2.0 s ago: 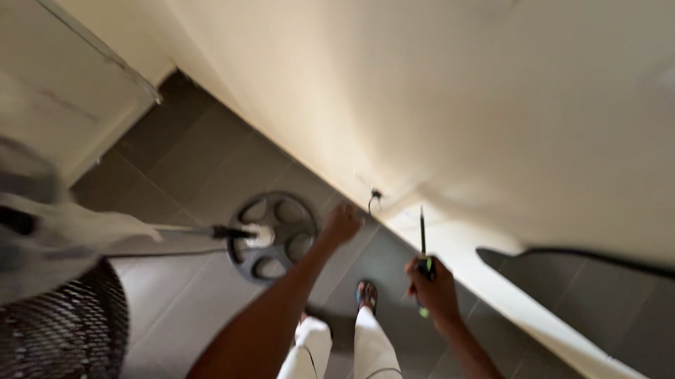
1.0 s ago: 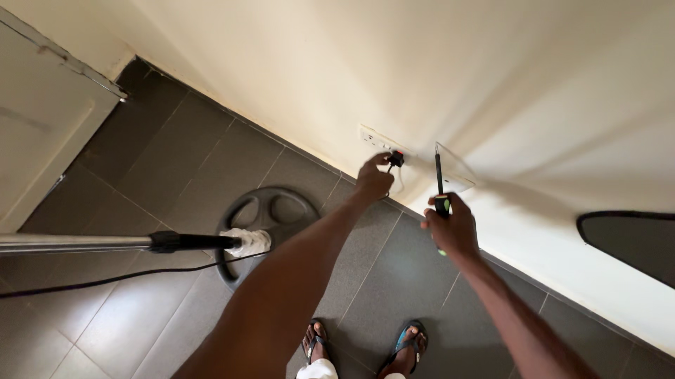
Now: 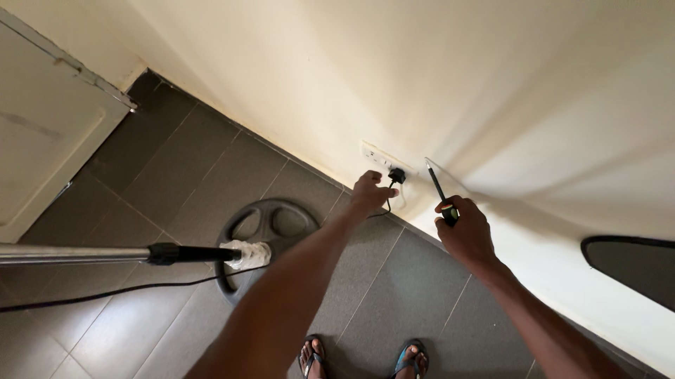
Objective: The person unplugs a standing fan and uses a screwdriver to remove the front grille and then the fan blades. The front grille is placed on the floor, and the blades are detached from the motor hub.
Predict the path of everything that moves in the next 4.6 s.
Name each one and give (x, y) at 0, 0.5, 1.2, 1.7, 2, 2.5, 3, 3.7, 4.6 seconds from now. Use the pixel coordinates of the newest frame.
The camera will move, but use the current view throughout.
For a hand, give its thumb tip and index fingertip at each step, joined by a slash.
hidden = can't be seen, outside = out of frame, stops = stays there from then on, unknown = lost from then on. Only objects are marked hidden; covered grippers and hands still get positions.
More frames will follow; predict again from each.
black and green screwdriver: (445, 203) (448, 207) (444, 207) (444, 210) (447, 216) (410, 281) outside outside outside
black power plug with cord: (397, 175) (397, 164) (398, 159) (380, 165) (366, 205) (320, 328) outside outside outside
left hand: (398, 189)/(381, 173) (407, 171)/(394, 170) (404, 164)/(394, 173) (387, 168)/(377, 179) (374, 204)/(364, 210) (349, 342)/(326, 341) outside unknown
right hand: (439, 221)/(440, 211) (437, 221)/(439, 214) (434, 223)/(435, 215) (435, 228)/(436, 219) (429, 230)/(432, 227) (393, 330)/(386, 306) outside outside outside

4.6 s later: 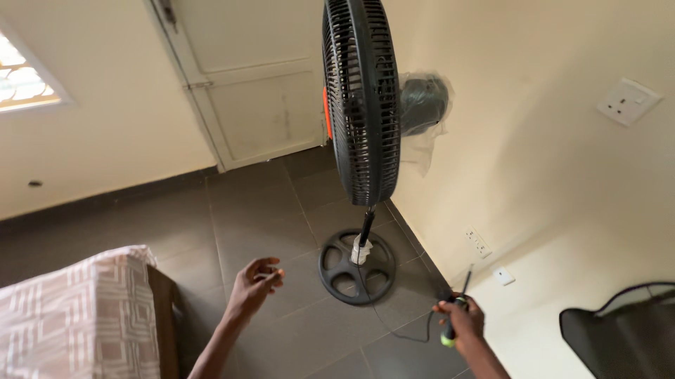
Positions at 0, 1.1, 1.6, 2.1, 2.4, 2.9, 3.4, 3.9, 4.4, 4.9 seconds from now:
black and green screwdriver: (460, 302) (474, 188) (478, 115) (475, 107) (431, 81) (473, 89) (461, 129) (463, 112) (424, 71) (445, 68)
black standing fan with orange badge: (369, 116) (369, 126) (340, 135) (343, 135) (344, 137) (348, 141) (344, 133) (368, 128) (399, 142) (412, 150)
left hand: (281, 272)/(278, 260) (410, 124)/(352, 43) (396, 120)/(356, 49) (395, 112)/(358, 42) (394, 110)/(355, 42) (399, 109)/(360, 40) (414, 100)/(360, 47) (409, 94)/(367, 52) (351, 43)/(345, 9) (376, 29)/(385, 20)
right hand: (444, 302)/(452, 293) (449, 182)/(452, 176) (457, 119)/(459, 114) (446, 107)/(458, 98) (412, 89)/(422, 75) (447, 89)/(454, 92) (441, 128)/(445, 128) (430, 131)/(438, 115) (388, 89)/(412, 76) (417, 87)/(429, 63)

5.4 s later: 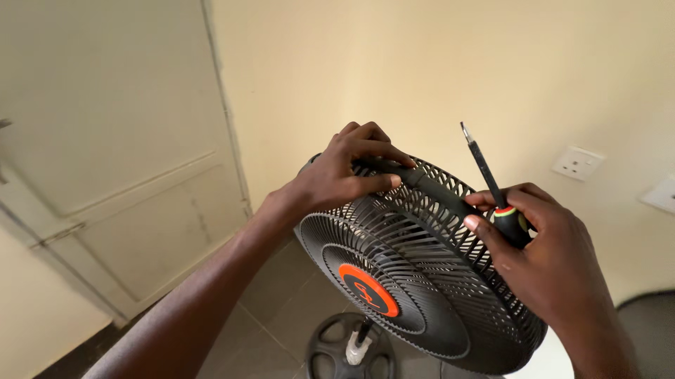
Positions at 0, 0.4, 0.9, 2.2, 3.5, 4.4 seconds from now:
black and green screwdriver: (504, 213) (514, 219) (501, 221) (491, 224) (491, 222) (511, 221)
black standing fan with orange badge: (417, 263) (399, 262) (376, 260) (373, 263) (373, 269) (383, 267)
left hand: (401, 188)/(409, 166) (418, 193)/(429, 172) (413, 204)/(425, 180) (409, 211)/(417, 185) (411, 210)/(416, 187) (398, 198)/(411, 185)
right hand: (468, 221)/(475, 201) (487, 229)/(488, 205) (472, 230)/(473, 215) (446, 220)/(463, 216) (446, 221)/(464, 218) (462, 215)/(478, 213)

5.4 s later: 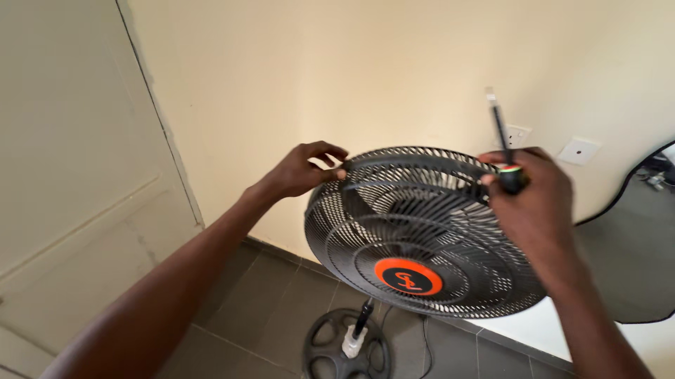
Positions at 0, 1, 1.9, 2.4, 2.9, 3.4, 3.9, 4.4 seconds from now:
black and green screwdriver: (509, 171) (427, 162) (424, 163) (422, 164) (420, 164) (364, 225) (402, 187) (391, 173)
black standing fan with orange badge: (422, 232) (407, 227) (408, 220) (413, 220) (408, 219) (388, 215) (414, 225) (397, 212)
small black grille clip: hidden (367, 177) (361, 170) (363, 167) (363, 150) (328, 212) hidden hidden
left hand: (345, 174)/(346, 160) (356, 184)/(365, 170) (355, 169)/(358, 170) (361, 163)/(360, 168) (351, 151)/(359, 149) (316, 217)/(318, 211) (300, 202)/(311, 185) (317, 219)/(315, 205)
right hand: (478, 174)/(481, 158) (395, 179)/(411, 163) (394, 176)/(409, 158) (392, 172)/(408, 158) (389, 171)/(408, 156) (334, 218)/(342, 212) (369, 185)/(374, 175) (366, 175)/(371, 177)

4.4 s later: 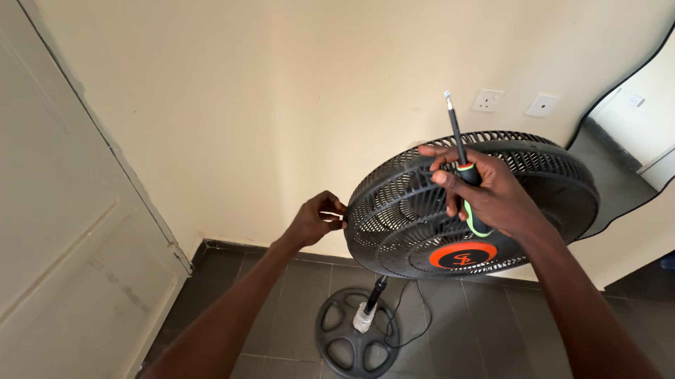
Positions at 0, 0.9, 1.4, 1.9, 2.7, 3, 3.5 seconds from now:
black and green screwdriver: (466, 168) (457, 187) (448, 185) (422, 178) (408, 206) (368, 265) (614, 220)
black standing fan with orange badge: (469, 207) (464, 213) (460, 209) (477, 223) (436, 189) (436, 189) (438, 207)
small black grille clip: (346, 217) (354, 228) (350, 237) (347, 216) (344, 250) (347, 266) hidden
left hand: (345, 225)/(340, 210) (358, 240)/(336, 230) (355, 246)/(330, 245) (343, 210)/(340, 214) (329, 226)/(353, 234) (339, 245)/(350, 256) (400, 201)/(383, 165)
right hand: (439, 175)/(437, 175) (431, 191)/(429, 193) (422, 191)/(419, 189) (395, 185)/(397, 181) (379, 219)/(378, 211) (351, 271)/(355, 254) (594, 192)/(607, 182)

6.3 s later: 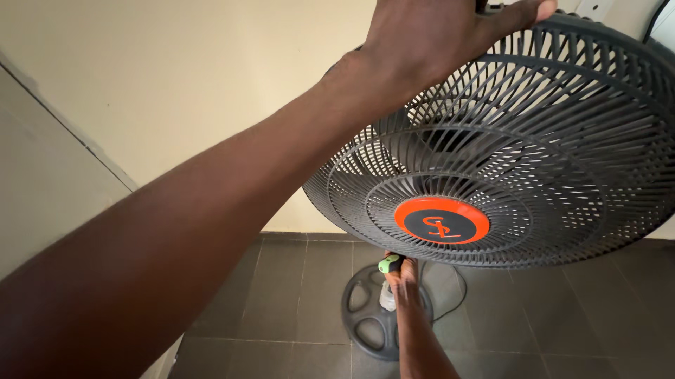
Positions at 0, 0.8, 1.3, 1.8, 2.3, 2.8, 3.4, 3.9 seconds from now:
black and green screwdriver: (399, 262) (407, 256) (403, 257) (415, 264) (416, 252) (409, 262) (402, 266) (402, 267)
black standing fan with orange badge: (480, 147) (476, 138) (489, 129) (500, 142) (486, 144) (484, 146) (488, 142) (482, 141)
left hand: (543, 17)/outside (504, 19)/(479, 23) outside/(494, 13) outside/(497, 7) (545, 75)/(504, 8) (537, 77)/(502, 4) (534, 76)/(495, 6) (534, 74)/(474, 34)
right hand: (407, 239)/(405, 233) (424, 235)/(416, 231) (414, 238)/(413, 233) (419, 243)/(426, 236) (423, 233)/(424, 232) (421, 243)/(419, 241) (415, 249)/(417, 245) (415, 251)/(419, 243)

